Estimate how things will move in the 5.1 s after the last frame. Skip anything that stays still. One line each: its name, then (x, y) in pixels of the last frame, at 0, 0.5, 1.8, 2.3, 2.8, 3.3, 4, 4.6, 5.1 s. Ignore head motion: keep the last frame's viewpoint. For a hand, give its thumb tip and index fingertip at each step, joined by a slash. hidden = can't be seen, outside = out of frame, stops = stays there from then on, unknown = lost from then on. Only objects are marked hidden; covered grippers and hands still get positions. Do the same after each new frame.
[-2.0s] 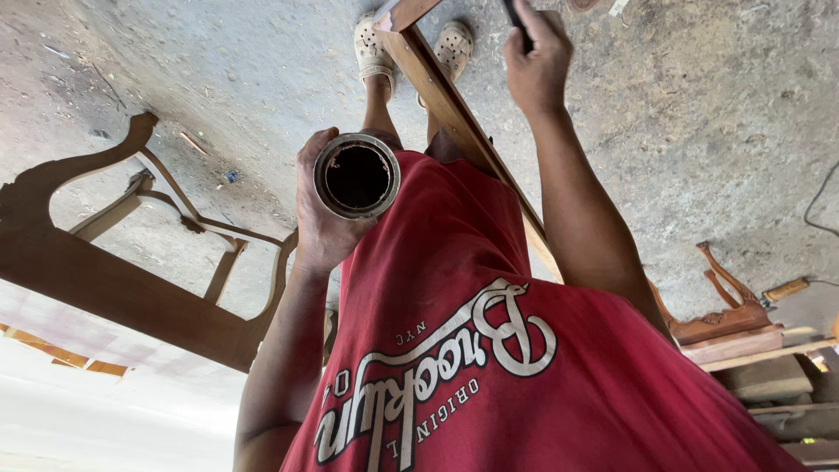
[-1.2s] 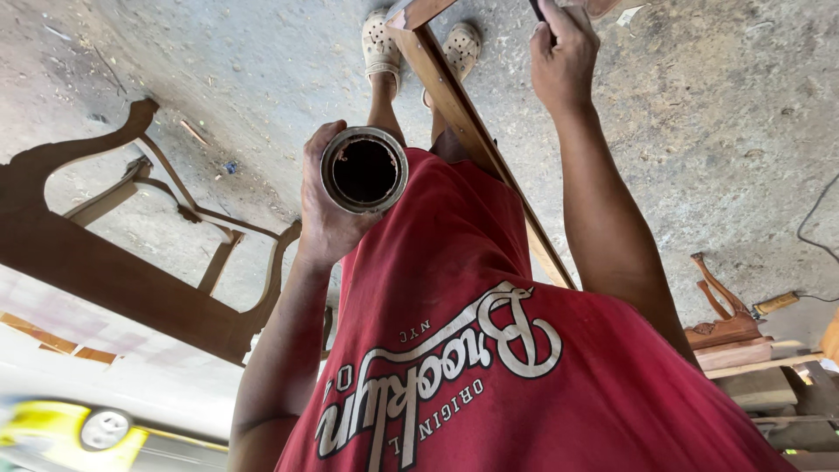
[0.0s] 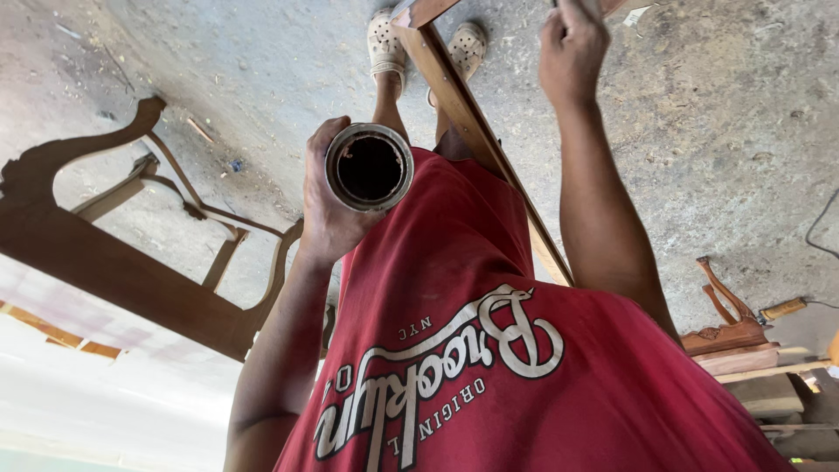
open blue and yellow tin can: (368, 167) (366, 163) (337, 157) (341, 152) (301, 124) (283, 148) (302, 156) (305, 157) (312, 157)
black-handled knife: (553, 4) (504, 25) (337, 181) (346, 163) (478, 129) (499, 39) (485, 47) (509, 46) (494, 21)
left hand: (401, 192)/(341, 121) (395, 193)/(335, 118) (346, 183)/(297, 115) (359, 181)/(306, 104) (327, 159)/(264, 85) (317, 175)/(260, 108) (335, 187)/(280, 114) (337, 187)/(282, 114) (343, 185)/(288, 114)
right hand: (550, 2)/outside (512, 39)/(509, 18) (351, 179)/(352, 178) (358, 174)/(363, 167) (513, 143)/(505, 143) (504, 45)/(501, 36) (483, 53)/(485, 35) (505, 45)/(508, 28) (496, 43)/(494, 30)

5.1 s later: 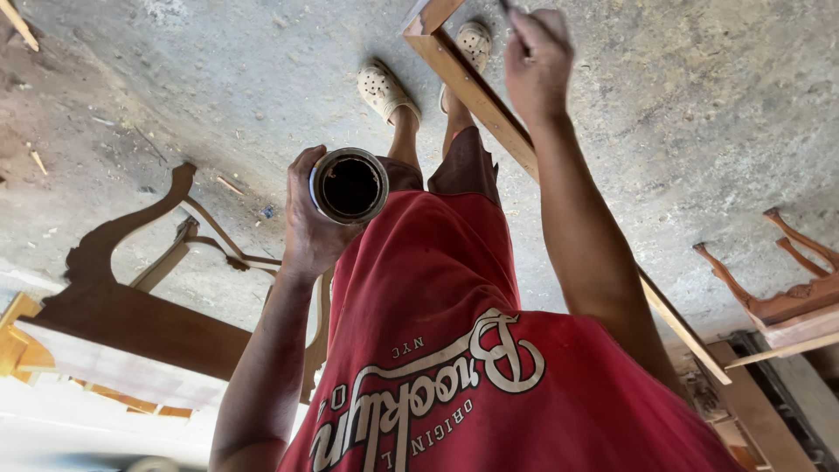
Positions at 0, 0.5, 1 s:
open blue and yellow tin can: (349, 186) (364, 178) (384, 173)
black-handled knife: (506, 8) (511, 22) (481, 48)
left hand: (383, 209)/(319, 148) (393, 202)/(336, 139) (415, 197)/(359, 130)
right hand: (511, 29)/(507, 16) (512, 27)/(503, 13) (509, 47)/(502, 38)

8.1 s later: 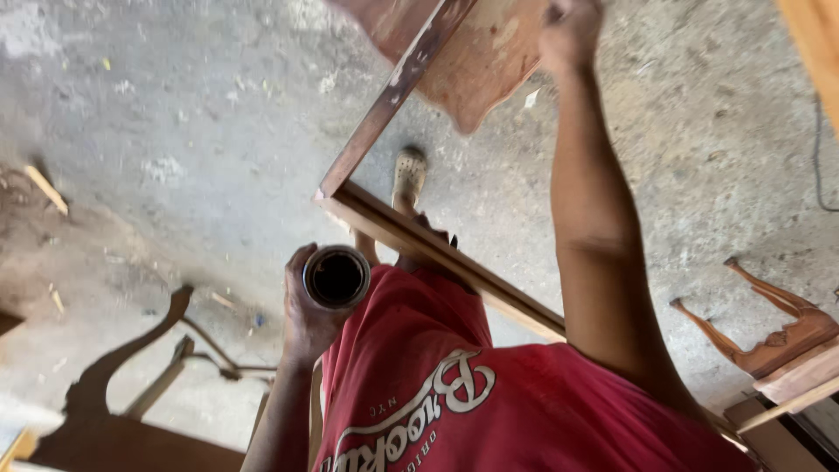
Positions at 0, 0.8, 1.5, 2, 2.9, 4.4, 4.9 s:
open blue and yellow tin can: (336, 277) (283, 312) (260, 313) (275, 298) (260, 313) (217, 379) (218, 380)
black-handled knife: hidden (453, 219) (543, 44) outside hidden (357, 246) (366, 276)
left hand: (361, 296)/(309, 248) (301, 332)/(256, 292) (291, 331)/(237, 283) (316, 315)/(253, 263) (303, 326)/(235, 278) (250, 391)/(189, 369) (250, 397)/(193, 370)

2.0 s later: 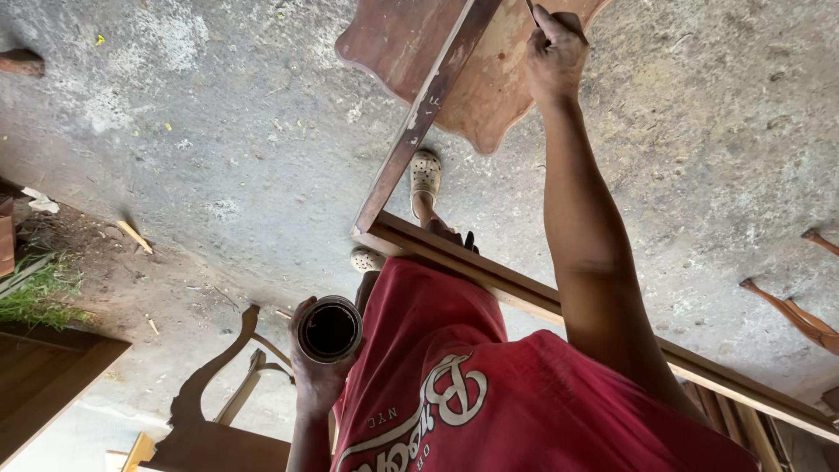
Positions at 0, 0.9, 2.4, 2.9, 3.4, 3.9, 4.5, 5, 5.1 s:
open blue and yellow tin can: (328, 329) (317, 343) (288, 398) (289, 399) (330, 383) (411, 374) (385, 377) (354, 354) (360, 360)
black-handled knife: (535, 17) hidden (396, 269) (407, 295) (468, 301) (553, 282) (521, 283) (503, 305) (508, 331)
left hand: (365, 341)/(306, 300) (354, 351)/(293, 314) (317, 408)/(264, 392) (317, 412)/(268, 392) (354, 405)/(311, 369) (435, 397)/(391, 358) (411, 397)/(365, 363) (377, 379)/(336, 340) (380, 383)/(344, 344)
right hand: (538, 18)/outside (558, 8)/outside (402, 276)/(394, 258) (409, 304)/(406, 284) (464, 310)/(460, 285) (540, 290)/(535, 266) (522, 294)/(516, 269) (499, 318)/(500, 297) (503, 342)/(506, 322)

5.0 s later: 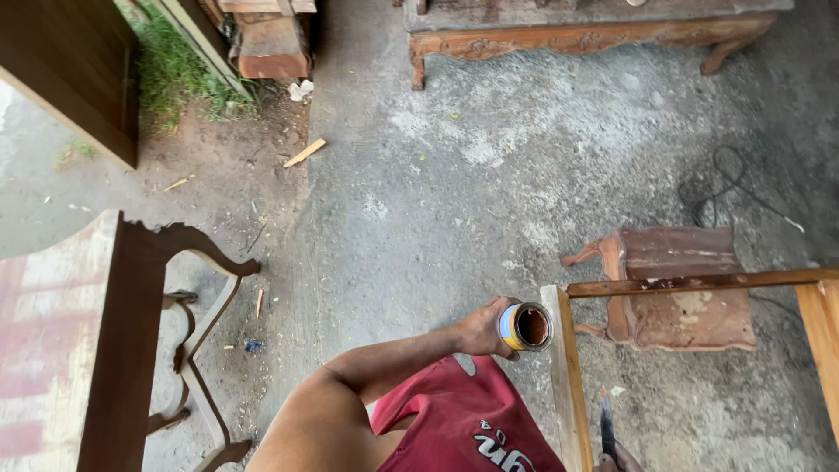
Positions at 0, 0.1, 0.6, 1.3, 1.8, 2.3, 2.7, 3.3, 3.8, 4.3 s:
open blue and yellow tin can: (524, 326) (525, 333) (532, 388) outside outside outside outside outside outside (625, 460)
black-handled knife: (607, 430) (606, 449) outside outside outside outside outside outside outside outside
left hand: (514, 360)/(520, 307) (516, 364)/(527, 314) (512, 412)/(545, 369) outside outside outside outside outside outside outside/(623, 436)
right hand: (598, 436)/(602, 426) (595, 454)/(604, 443) outside outside outside outside outside outside outside outside

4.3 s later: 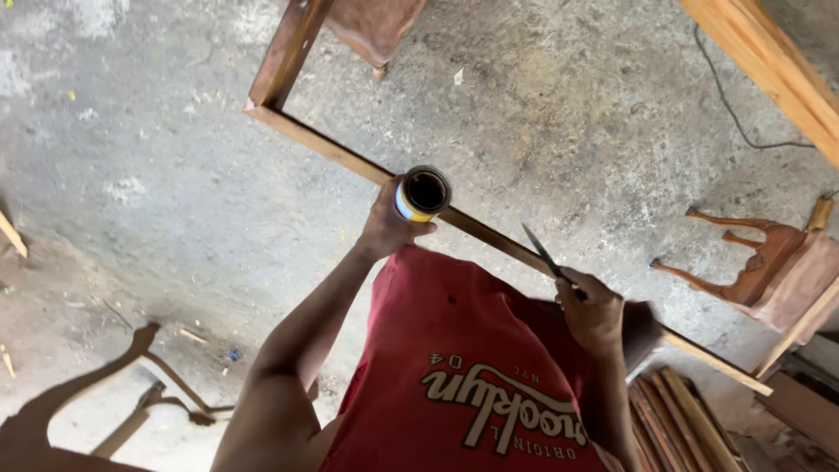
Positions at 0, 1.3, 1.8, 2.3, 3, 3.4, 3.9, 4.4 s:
open blue and yellow tin can: (422, 194) (484, 111) (359, 51) outside outside outside outside outside
black-handled knife: (548, 258) (683, 101) (689, 72) (727, 57) outside outside outside outside
left hand: (433, 228)/(408, 176) (525, 129)/(456, 93) (418, 74)/(354, 49) outside outside outside outside outside
right hand: (561, 282)/(564, 269) (697, 106)/(695, 99) (713, 83)/(708, 78) (759, 61)/(756, 60) outside outside outside outside

